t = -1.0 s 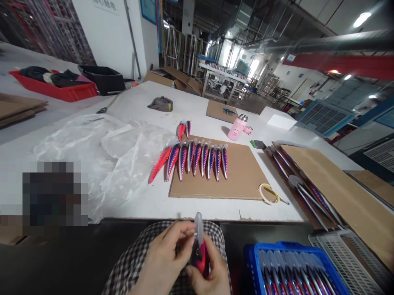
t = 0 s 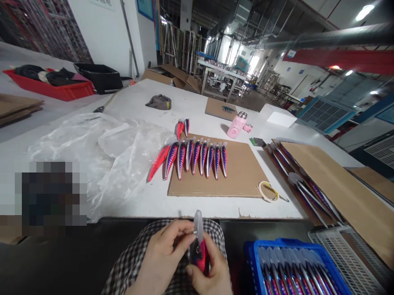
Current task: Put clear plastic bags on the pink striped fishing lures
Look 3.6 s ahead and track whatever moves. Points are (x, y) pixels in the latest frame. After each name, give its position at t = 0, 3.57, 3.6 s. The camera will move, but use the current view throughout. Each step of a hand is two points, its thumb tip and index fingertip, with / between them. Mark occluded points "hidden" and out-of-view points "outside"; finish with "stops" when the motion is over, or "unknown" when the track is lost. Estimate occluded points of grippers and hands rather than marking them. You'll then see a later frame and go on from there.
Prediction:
left hand: (189, 235)/(194, 230) (189, 235)/(186, 240) (189, 236)/(186, 240)
right hand: (194, 275)/(196, 232) (254, 231)/(252, 218) (248, 221)/(247, 208)

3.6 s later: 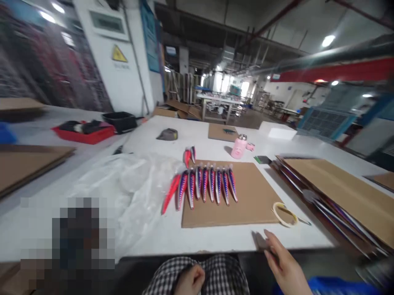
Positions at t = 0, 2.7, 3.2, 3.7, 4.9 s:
pink and purple striped fishing lure: (232, 183) hidden hidden hidden (226, 293)
left hand: (208, 274)/(205, 280) (128, 199)/(132, 199) (185, 261)/(194, 250) (215, 283)/(217, 282) (215, 274)/(218, 280)

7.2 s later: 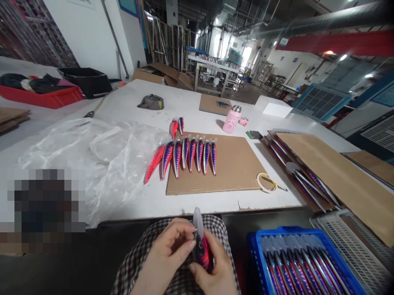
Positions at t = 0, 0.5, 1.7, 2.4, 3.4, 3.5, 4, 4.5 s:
left hand: (190, 240)/(193, 235) (188, 236)/(189, 236) (189, 237)/(192, 235) (188, 236)/(191, 244) (187, 241)/(189, 250) (187, 242)/(189, 250) (188, 242)/(189, 250) (189, 239)/(191, 243)
right hand: (197, 266)/(200, 231) (198, 269)/(198, 231) (199, 270)/(198, 236) (199, 273)/(197, 235) (200, 267)/(202, 239) stops

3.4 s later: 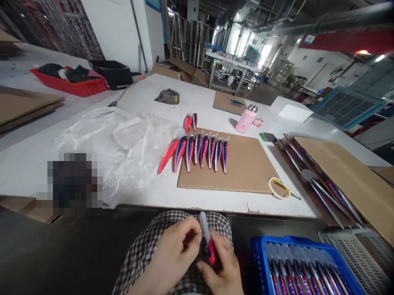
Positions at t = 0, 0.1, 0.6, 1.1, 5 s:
left hand: (197, 234)/(198, 243) (196, 235)/(198, 243) (197, 235)/(198, 243) (199, 233)/(200, 236) (123, 163)/(119, 163)

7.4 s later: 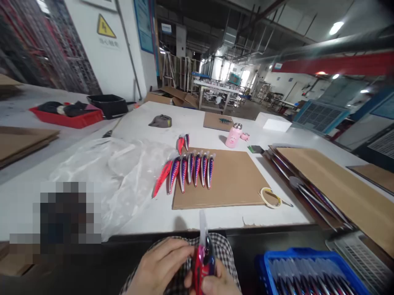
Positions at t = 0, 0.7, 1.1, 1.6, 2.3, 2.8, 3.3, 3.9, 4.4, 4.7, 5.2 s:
pink and purple striped fishing lure: (204, 259) (200, 267) (201, 266) (202, 264) (205, 263) (204, 262) (205, 262) (203, 259) (202, 263) stops
left hand: (183, 256)/(194, 252) (189, 248)/(191, 248) (193, 250)/(198, 250) (195, 252)/(195, 252) (196, 255)/(201, 255) (193, 253)/(196, 251) (192, 253)/(195, 247) (190, 261)/(197, 245) (190, 252)/(191, 249) (191, 248)/(191, 247) (190, 248)/(193, 244)

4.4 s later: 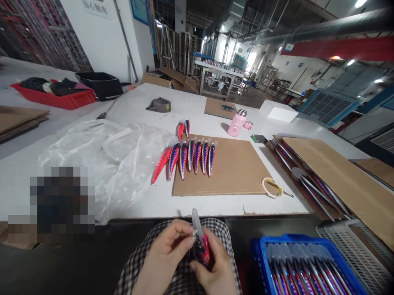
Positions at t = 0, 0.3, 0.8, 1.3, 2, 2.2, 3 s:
left hand: (190, 238)/(191, 235) (191, 234)/(191, 233) (190, 234)/(193, 231) (192, 235)/(193, 233) (189, 236)/(196, 239) (188, 238)/(191, 245) (183, 238)/(185, 246)

